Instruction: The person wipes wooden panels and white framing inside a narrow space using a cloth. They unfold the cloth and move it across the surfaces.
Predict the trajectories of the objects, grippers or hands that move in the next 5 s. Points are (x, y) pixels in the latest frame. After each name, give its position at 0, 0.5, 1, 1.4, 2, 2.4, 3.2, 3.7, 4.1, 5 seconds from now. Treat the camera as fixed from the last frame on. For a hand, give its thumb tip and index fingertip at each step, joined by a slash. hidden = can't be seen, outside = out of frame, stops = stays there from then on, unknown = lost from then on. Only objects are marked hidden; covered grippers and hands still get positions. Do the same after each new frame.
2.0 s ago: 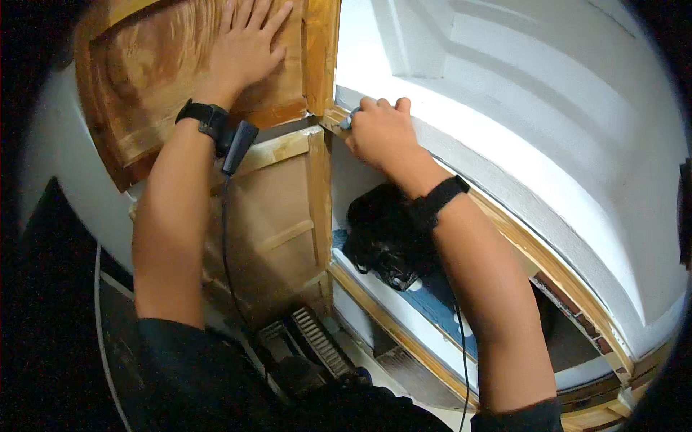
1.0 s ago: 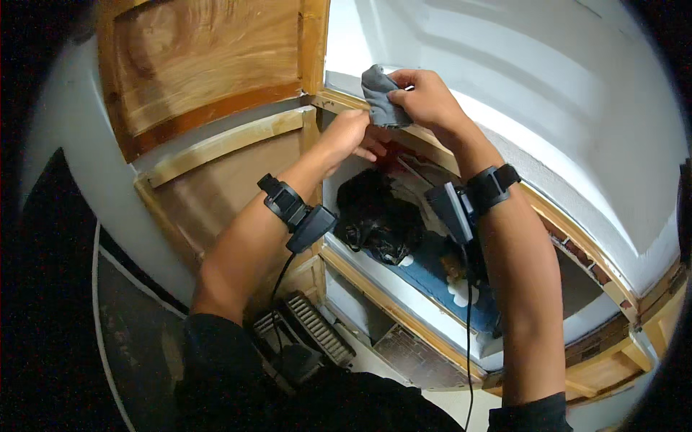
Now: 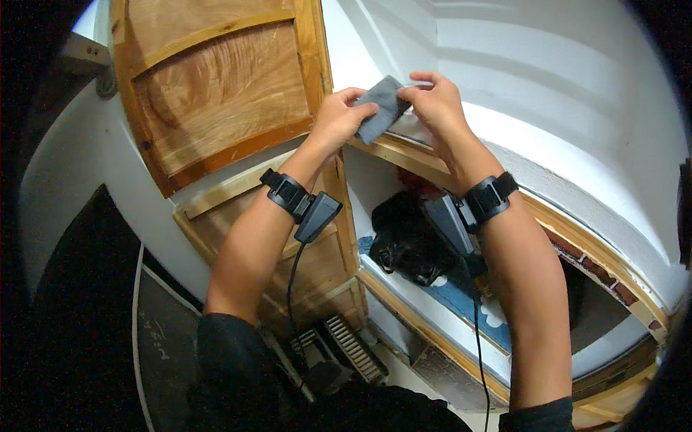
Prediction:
gray cleaning cloth: (382, 108) (384, 125) (396, 135) (406, 143) (395, 134) (530, 196) (367, 132) (474, 167) (354, 111) (357, 114)
left hand: (376, 106)/(373, 100) (364, 141)/(379, 128) (442, 185)/(472, 174) (385, 156)/(402, 143) (381, 144)/(389, 136) (503, 205)/(507, 198) (363, 136)/(368, 129) (445, 172)/(457, 164) (340, 118)/(347, 113) (349, 121)/(345, 119)
right hand: (401, 86)/(409, 80) (438, 85)/(442, 65) (451, 44)/(450, 28) (493, 60)/(490, 42) (561, 88)/(556, 68) (568, 85)/(561, 66) (524, 111)/(518, 96) (496, 92)/(488, 74) (520, 79)/(510, 57) (573, 113)/(565, 93)

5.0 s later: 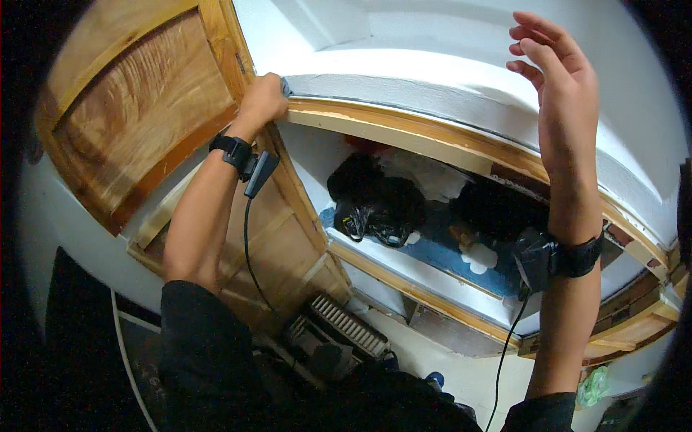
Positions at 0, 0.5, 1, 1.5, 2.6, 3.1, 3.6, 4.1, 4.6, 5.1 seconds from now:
gray cleaning cloth: (284, 87) (453, 111) (277, 149) (180, 264) hidden hidden outside outside (305, 377) outside
white gooseneck clip lamp: hidden hidden hidden hidden hidden hidden hidden hidden (181, 424) (107, 416)
left hand: (277, 97)/(274, 95) (441, 127)/(429, 114) (265, 129)/(273, 120) (184, 300)/(173, 274) unknown
right hand: (530, 41)/(516, 22) (530, 36)/(516, 17) (272, 164)/(251, 115) (189, 273)/(152, 253) unknown

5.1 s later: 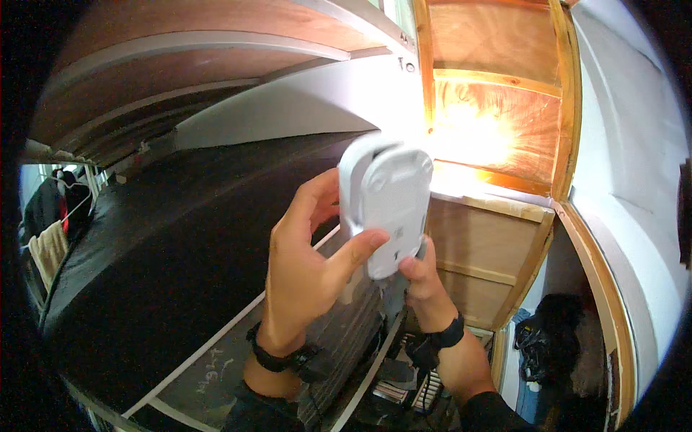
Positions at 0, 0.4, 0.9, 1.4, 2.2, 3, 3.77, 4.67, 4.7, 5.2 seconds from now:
gray cleaning cloth: (394, 292) (432, 239) (391, 129) (360, 105) (356, 199) (344, 80) (439, 180) (364, 121) (363, 116) (365, 103)
white gooseneck clip lamp: (378, 200) (358, 142) (313, 169) (301, 126) (313, 129) (294, 117) (442, 168) (449, 96) (449, 92) (457, 82)
left hand: (379, 235)/(346, 176) (396, 220)/(365, 177) (310, 75)/(293, 61) (352, 37)/(342, 44) (366, 42)/(339, 44) (320, 33)/(326, 47) (292, 67)/(297, 89) (372, 71)/(347, 70) (373, 66)/(348, 66) (373, 50)/(353, 55)
right hand: (400, 263)/(374, 227) (472, 192)/(403, 183) (399, 77)/(360, 80) (369, 59)/(341, 69) (339, 171)/(337, 162) (311, 84)/(370, 37) (457, 146)/(440, 145) (386, 83)/(347, 73) (386, 78)/(347, 67) (389, 70)/(351, 64)

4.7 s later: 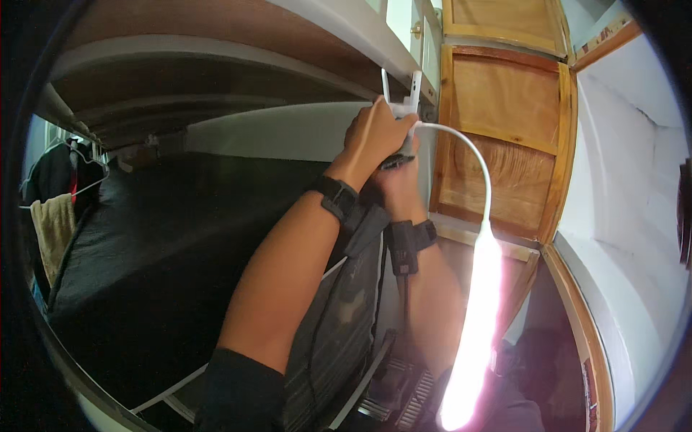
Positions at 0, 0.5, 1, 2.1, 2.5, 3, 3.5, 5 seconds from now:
gray cleaning cloth: (397, 159) (396, 146) (477, 214) (459, 228) (474, 233) (436, 241) (425, 270) (449, 262)
white gooseneck clip lamp: (476, 152) (481, 143) (486, 138) (450, 164) (467, 146) (446, 149) (439, 144) (470, 165)
left hand: (415, 118)/(391, 112) (416, 103)/(395, 102) (382, 107)/(372, 112) (404, 105)/(378, 96) (413, 97)/(386, 98) (408, 85)/(385, 93) (409, 86)/(386, 99) (415, 213)/(414, 195)
right hand: (421, 128)/(390, 113) (422, 120)/(389, 108) (466, 190)/(495, 179) (487, 179)/(448, 209) (498, 196)/(471, 204) (447, 206)/(440, 190) (422, 248)/(431, 233) (443, 222)/(439, 222)

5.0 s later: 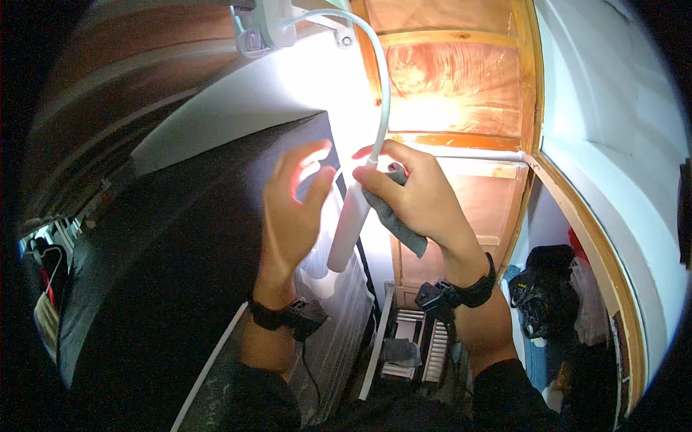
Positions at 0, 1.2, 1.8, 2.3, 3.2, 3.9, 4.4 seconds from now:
gray cleaning cloth: (396, 216) hidden (415, 306) hidden hidden hidden (506, 165)
white gooseneck clip lamp: (383, 76) (386, 55) (407, 97) (348, 79) (347, 70) (331, 80) (331, 80)
left hand: (329, 165)/(324, 141) (447, 218)/(413, 146) (418, 205)/(384, 142) (397, 125)/(402, 124) (385, 136)/(389, 142) (416, 254)/(410, 238) (387, 237)/(392, 232)
right hand: (367, 166)/(368, 165) (418, 138)/(422, 90) (387, 272)/(391, 246) (353, 278)/(353, 263) (350, 267)/(339, 267) (385, 240)/(388, 224) (503, 163)/(519, 148)

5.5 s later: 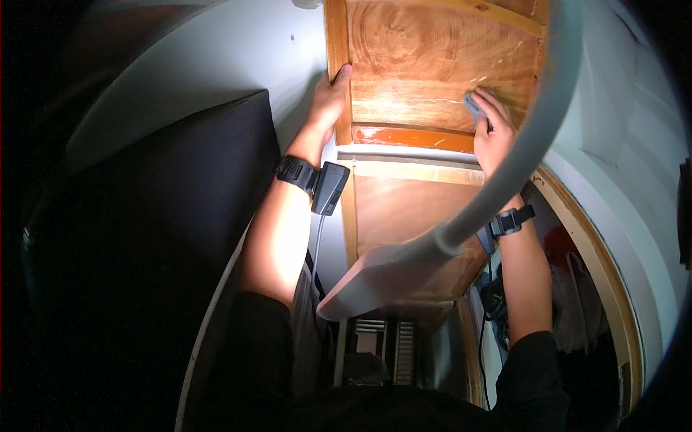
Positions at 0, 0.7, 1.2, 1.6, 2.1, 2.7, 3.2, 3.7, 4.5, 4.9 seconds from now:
gray cleaning cloth: (474, 105) (406, 58) (438, 54) (474, 53) (437, 58) (430, 60) (430, 60) (431, 61) (484, 71) (379, 92)
white gooseneck clip lamp: (546, 119) (546, 119) (546, 119) (546, 119) (546, 119) (546, 119) (322, 117) (344, 54) (239, 79) (239, 79)
left hand: (348, 67)/(351, 75) (340, 73)/(343, 77) (336, 71)/(342, 77) (333, 75)/(331, 79) (341, 72)/(340, 79) (257, 164)/(137, 41) (569, 296)/(622, 130) (497, 155)/(551, 53) (330, 59)/(327, 65) (334, 60)/(335, 64)
right hand: (484, 115)/(479, 91) (398, 82)/(379, 68) (435, 81)/(418, 60) (440, 68)/(442, 42) (441, 83)/(427, 58) (438, 92)/(433, 65) (440, 92)/(434, 64) (442, 93)/(433, 64) (473, 103)/(474, 77) (363, 123)/(359, 114)

